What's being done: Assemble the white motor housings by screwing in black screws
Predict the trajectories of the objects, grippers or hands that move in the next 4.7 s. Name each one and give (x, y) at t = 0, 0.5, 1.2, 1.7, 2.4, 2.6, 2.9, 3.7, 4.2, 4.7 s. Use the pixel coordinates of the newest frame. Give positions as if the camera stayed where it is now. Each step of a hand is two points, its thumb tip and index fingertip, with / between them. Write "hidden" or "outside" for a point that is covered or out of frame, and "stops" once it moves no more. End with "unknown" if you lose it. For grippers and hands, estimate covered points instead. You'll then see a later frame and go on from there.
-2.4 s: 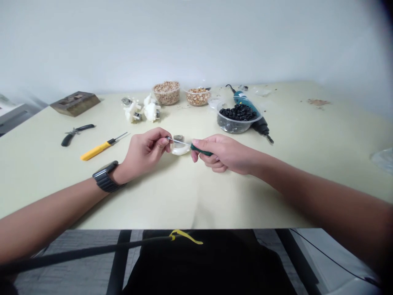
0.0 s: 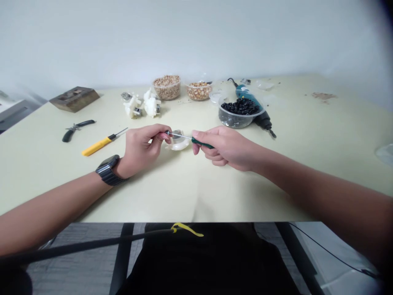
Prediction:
green-handled screwdriver: (192, 139) (190, 144) (194, 140) (191, 143) (198, 137) (200, 135) (200, 134) (196, 138) stops
small black part with screw: (168, 133) (167, 136) (169, 136) (168, 138) (174, 131) (175, 132) (176, 131) (173, 135) stops
left hand: (164, 132)/(172, 137) (162, 136)/(171, 140) (163, 137)/(173, 140) (163, 139)/(172, 143) (172, 134)/(178, 139) (173, 133)/(179, 138) (172, 133)/(180, 135) (167, 138)/(176, 141) stops
right hand: (190, 131)/(196, 153) (187, 134)/(195, 155) (189, 138)/(199, 152) (188, 150)/(195, 148) (196, 139)/(204, 148) (197, 138)/(202, 145) (198, 137)/(200, 142) (195, 144)/(198, 147) (194, 142)/(202, 152) (194, 145)/(191, 140)

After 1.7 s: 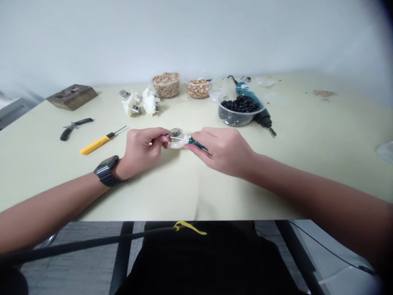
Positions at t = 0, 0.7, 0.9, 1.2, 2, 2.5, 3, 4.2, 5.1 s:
green-handled screwdriver: (191, 141) (198, 135) (199, 133) (200, 132) (196, 136) stops
small black part with screw: (168, 136) (173, 130) (174, 130) (175, 129) (172, 133) (173, 132) (171, 133) stops
left hand: (162, 137)/(172, 141) (171, 132)/(178, 137) (172, 132)/(178, 136) (171, 132)/(180, 134) (166, 136)/(175, 139) (168, 135)/(175, 139) (168, 135)/(174, 140) stops
right hand: (187, 148)/(195, 146) (195, 137)/(203, 146) (197, 136)/(202, 143) (197, 135)/(200, 140) (194, 142)/(198, 145) (193, 140)/(201, 150) (193, 143)/(190, 138) (196, 142)/(198, 137) (192, 140)/(202, 147)

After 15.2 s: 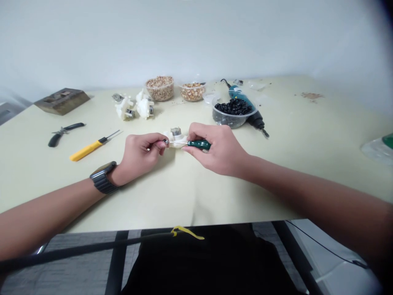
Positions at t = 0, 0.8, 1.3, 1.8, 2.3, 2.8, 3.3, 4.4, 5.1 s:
green-handled screwdriver: (189, 143) (189, 144) (188, 144) (188, 144) (189, 144) (189, 144) (189, 144) (192, 152) (193, 151)
small black part with screw: (166, 142) (166, 142) (166, 141) (165, 140) (167, 142) (167, 143) (167, 143) (166, 137) (175, 147)
left hand: (161, 144)/(167, 149) (160, 144)/(166, 149) (160, 144)/(166, 149) (160, 144)/(165, 149) (161, 144)/(167, 149) (162, 144)/(168, 149) (163, 145)/(169, 149) (169, 138)/(168, 142) (176, 150)/(175, 151)
right hand: (186, 149)/(195, 147) (185, 148)/(194, 149) (185, 149)/(190, 146) (185, 149)/(194, 148) (185, 148)/(195, 148) (186, 144)/(194, 146) (185, 147)/(193, 145) (195, 157)/(192, 150) (185, 151)/(185, 145)

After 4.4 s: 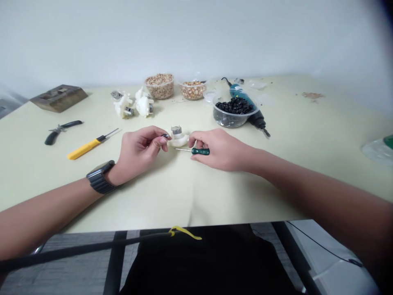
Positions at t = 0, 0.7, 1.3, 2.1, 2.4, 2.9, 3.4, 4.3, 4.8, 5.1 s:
small black part with screw: (166, 136) (175, 146) (179, 148) (195, 124) (194, 126) (186, 134) (182, 136) (183, 139) stops
white motor housing: (178, 137) (178, 137) (178, 137) (181, 139) (176, 138) (171, 138) (171, 140) (169, 142) stops
left hand: (169, 137)/(168, 141) (176, 149)/(175, 150) (180, 152)/(178, 152) (173, 149)/(182, 129) (175, 145)/(179, 127) (176, 140)/(180, 125) (177, 140)/(182, 129) (180, 143)/(183, 128) stops
right hand: (195, 156)/(192, 149) (185, 150)/(185, 144) (182, 152)/(184, 148) (196, 131)/(194, 125) (196, 132)/(192, 126) (188, 138)/(184, 134) (185, 140)/(180, 137) (187, 142)/(180, 141) stops

